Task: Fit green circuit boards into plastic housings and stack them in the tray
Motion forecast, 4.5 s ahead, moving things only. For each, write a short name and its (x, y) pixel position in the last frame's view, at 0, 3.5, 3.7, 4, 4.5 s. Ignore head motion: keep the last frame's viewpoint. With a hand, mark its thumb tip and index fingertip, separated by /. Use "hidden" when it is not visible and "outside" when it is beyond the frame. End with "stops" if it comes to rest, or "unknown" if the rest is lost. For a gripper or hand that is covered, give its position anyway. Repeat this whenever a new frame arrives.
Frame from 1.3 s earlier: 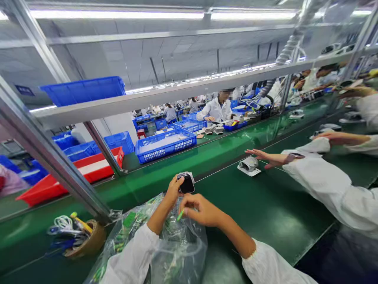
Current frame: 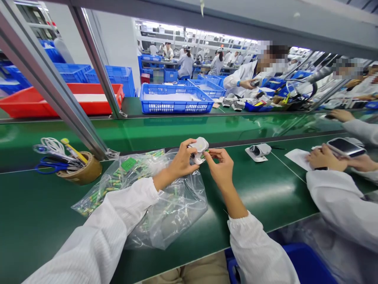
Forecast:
white wrist monitor with grey cuff: (199, 149) (212, 131) (218, 139) (238, 150) (248, 156)
green battery: (203, 156) hidden hidden hidden (246, 191)
green battery: hidden (205, 176) (239, 175) (305, 171) hidden
left hand: (197, 162)/(197, 154) (225, 144)/(218, 134) (233, 148)/(220, 133) (251, 182)/(228, 141) (249, 218)/(213, 129)
right hand: (205, 153)/(208, 152) (210, 173)/(211, 171) (256, 174)/(255, 173) (343, 182)/(330, 181) unknown

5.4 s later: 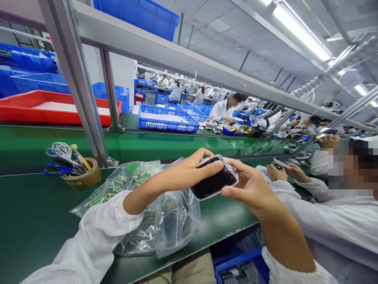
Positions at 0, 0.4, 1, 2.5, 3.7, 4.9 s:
white wrist monitor with grey cuff: (213, 177) (213, 184) (209, 184) (227, 181) (239, 197) outside
left hand: (229, 165)/(215, 165) (221, 156)/(204, 175) (222, 159)/(210, 172) (215, 181)/(220, 158) (235, 197)/(246, 185) (209, 214)/(201, 213)
right hand: (222, 189)/(212, 165) (230, 190)/(207, 170) (219, 193)/(206, 174) (214, 189)/(215, 190) (263, 203)/(232, 195) outside

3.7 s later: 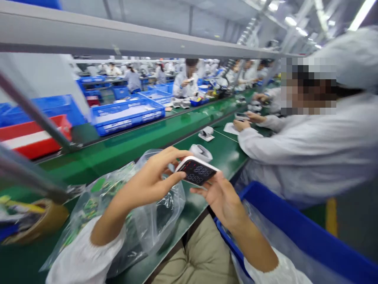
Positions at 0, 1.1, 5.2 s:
white wrist monitor with grey cuff: (197, 170) (283, 215) (241, 210)
left hand: (189, 174)/(197, 157) (191, 190)/(186, 192) (176, 185)/(174, 172)
right hand: (217, 167)/(196, 169) (265, 229)/(268, 223) unknown

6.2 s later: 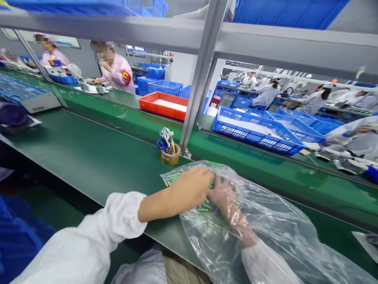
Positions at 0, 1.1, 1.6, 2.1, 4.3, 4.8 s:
white wrist monitor with grey cuff: (369, 245) (369, 245) (369, 245) (369, 245) outside outside
clear plastic bag of green batteries: (236, 221) (223, 223) (227, 220) (215, 206) (202, 201) (202, 201)
left hand: (208, 189)/(212, 188) (152, 177)/(150, 167) (149, 169)/(149, 174) (136, 172)/(133, 174) outside/(376, 217) outside/(357, 210)
right hand: (203, 181)/(215, 173) (199, 180)/(193, 173) unknown

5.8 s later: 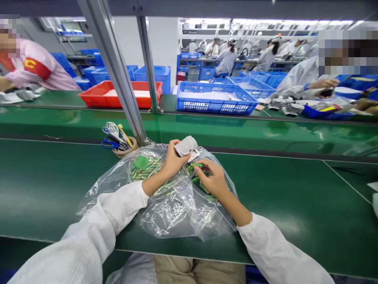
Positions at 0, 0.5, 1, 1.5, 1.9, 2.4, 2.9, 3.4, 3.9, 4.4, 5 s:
white wrist monitor with grey cuff: (186, 147) (190, 149) (194, 149) (199, 152) (197, 150) (203, 149) (196, 147) (194, 146) (199, 151) (198, 151) (191, 150)
green battery: (196, 166) (199, 157) (199, 156) hidden hidden hidden hidden (202, 157) (200, 158) (197, 159) hidden
left hand: (190, 154)/(180, 143) (193, 162)/(187, 142) (193, 162)/(187, 141) (197, 165)/(191, 141) (199, 159)/(189, 137) (198, 157)/(191, 139) (195, 157)/(183, 138) (195, 157)/(184, 139) (197, 164)/(189, 139) (194, 161)/(189, 141) (196, 157)/(191, 147)
right hand: (196, 166)/(194, 164) (202, 160)/(200, 156) (202, 159)/(201, 156) (202, 163)/(202, 165) (201, 161)/(200, 156) (201, 159)/(203, 154) (203, 155)/(201, 160) (206, 156)/(207, 156) (204, 158)/(205, 158) (203, 161)/(202, 166) (202, 163)/(195, 161)

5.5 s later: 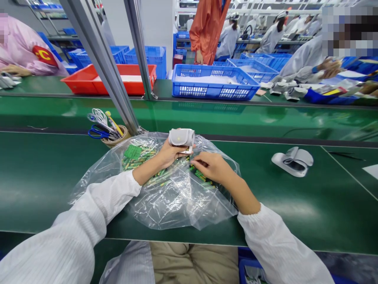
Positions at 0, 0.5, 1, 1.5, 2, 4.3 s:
white wrist monitor with grey cuff: (181, 139) (183, 136) (193, 139) (195, 141) (194, 140) hidden
green battery: hidden (192, 165) (194, 151) hidden hidden hidden
left hand: (190, 148)/(186, 131) (184, 147)/(183, 131) (192, 153)/(190, 137) (195, 156)/(195, 135) (193, 152)/(192, 137) unknown
right hand: (191, 163)/(191, 165) (191, 166)/(190, 165) (196, 151)/(195, 150) (193, 153)/(191, 153) (194, 152)/(191, 153) unknown

